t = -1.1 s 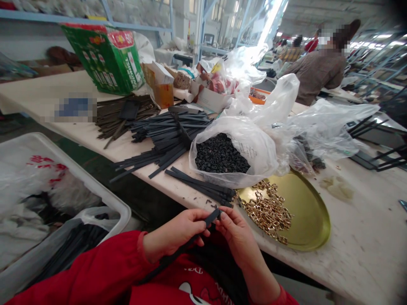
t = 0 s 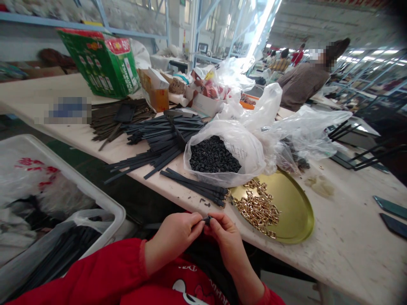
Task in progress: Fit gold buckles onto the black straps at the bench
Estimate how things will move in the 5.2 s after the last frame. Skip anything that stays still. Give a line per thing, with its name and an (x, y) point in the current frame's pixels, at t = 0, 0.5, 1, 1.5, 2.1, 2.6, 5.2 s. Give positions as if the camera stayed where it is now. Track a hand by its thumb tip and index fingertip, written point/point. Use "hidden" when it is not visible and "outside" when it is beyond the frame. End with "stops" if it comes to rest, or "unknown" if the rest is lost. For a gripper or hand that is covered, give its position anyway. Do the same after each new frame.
black strap: (204, 221) (204, 223) (213, 215) (211, 203) (213, 208) (209, 214) (225, 216)
left hand: (203, 223)/(199, 234) (204, 227)/(201, 237) (210, 222)/(213, 210) (209, 206)/(210, 210) (217, 213)/(220, 212) (213, 222)/(216, 224) unknown
right hand: (211, 219)/(210, 217) (210, 224)/(209, 221) (213, 217)/(215, 214) (250, 190)/(252, 190) (226, 215)/(216, 213) (214, 232)/(209, 210) (220, 216)/(217, 220)

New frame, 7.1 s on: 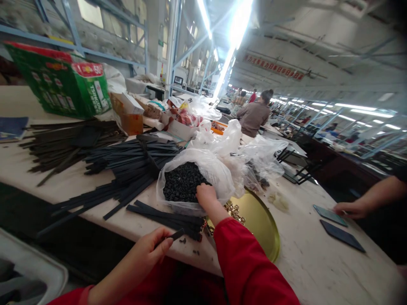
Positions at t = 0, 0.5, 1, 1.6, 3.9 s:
black strap: (174, 236) (179, 232) (183, 228) (184, 262) (179, 270)
small black keeper loop: hidden hidden (194, 228) (190, 259) (183, 271)
right hand: (195, 193)/(197, 190) (204, 185)/(206, 181) (194, 230)/(192, 231) (193, 259)/(186, 254) (187, 267)/(195, 259)

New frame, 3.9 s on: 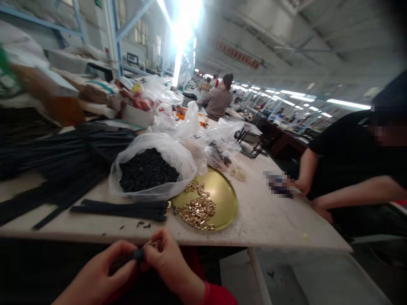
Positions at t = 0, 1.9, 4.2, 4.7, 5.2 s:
black strap: (135, 255) (136, 287) hidden hidden hidden
left hand: (139, 259)/(140, 260) (135, 290)/(140, 280) unknown
right hand: (143, 249)/(154, 240) (145, 281)/(137, 273) unknown

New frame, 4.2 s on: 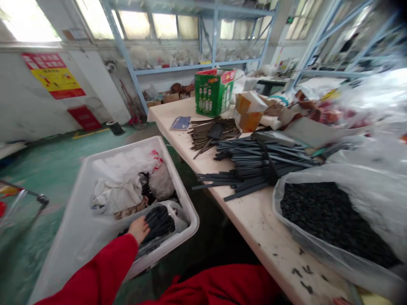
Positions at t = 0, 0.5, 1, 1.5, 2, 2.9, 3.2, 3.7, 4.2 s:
black strap: hidden hidden (265, 190) (314, 269) (294, 244) (288, 233) (300, 242) (335, 268) (341, 281)
small black keeper loop: hidden hidden hidden hidden hidden hidden (347, 228) (362, 271) (353, 282)

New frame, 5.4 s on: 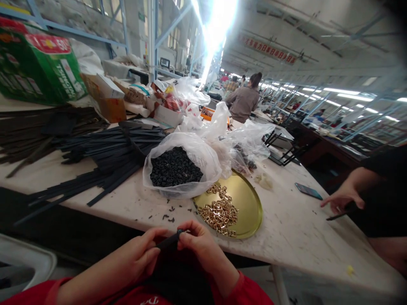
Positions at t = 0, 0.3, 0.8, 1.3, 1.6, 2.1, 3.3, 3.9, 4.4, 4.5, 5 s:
black strap: (167, 241) (173, 233) (173, 232) (181, 213) (168, 217) (171, 214) (167, 230) (164, 237) (173, 233) (173, 233) (169, 227)
gold buckle: hidden hidden hidden (196, 212) (173, 229) (183, 231) (177, 224) (169, 233) (165, 234) (164, 233) (163, 229)
left hand: (164, 248)/(171, 235) (169, 236)/(173, 228) (171, 234)/(167, 245) (178, 220)/(176, 230) (172, 222)/(173, 226) (173, 219)/(173, 223) (163, 235)/(162, 248) (164, 241)/(166, 255) (162, 242)/(159, 251) (163, 240)/(159, 250) (162, 231)/(159, 243)
right hand: (176, 238)/(176, 231) (182, 230)/(180, 227) (217, 203)/(213, 205) (196, 209)/(196, 205) (173, 226)/(174, 219) (176, 224)/(171, 218) (176, 226)/(178, 221) (171, 233)/(165, 228) (164, 238)/(164, 232) (166, 237)/(166, 233) (169, 225)/(166, 231)

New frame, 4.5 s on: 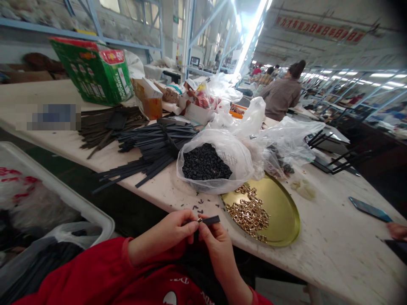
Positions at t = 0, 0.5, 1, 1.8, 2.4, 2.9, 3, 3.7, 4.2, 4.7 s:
black strap: (207, 221) (204, 215) (203, 211) (193, 194) (197, 196) (200, 209) (198, 203) (198, 212) (197, 215) (203, 219)
small black keeper loop: hidden hidden hidden hidden (205, 196) (208, 208) (211, 206) (207, 209) (202, 215) (201, 218)
left hand: (200, 225)/(196, 233) (198, 218)/(194, 227) (197, 211)/(192, 216) (192, 194)/(189, 197) (197, 197)/(193, 202) (197, 209)/(195, 215) (196, 207)/(194, 213) (195, 216)/(195, 223) (200, 221)/(202, 223) (197, 217)/(193, 214)
right hand: (202, 223)/(199, 220) (204, 213)/(200, 218) (198, 213)/(197, 216) (216, 172)/(213, 172) (207, 198)/(206, 192) (208, 207)/(210, 208) (208, 206)/(212, 208) (210, 207)/(208, 212) (206, 213)/(205, 212) (208, 217)/(203, 215)

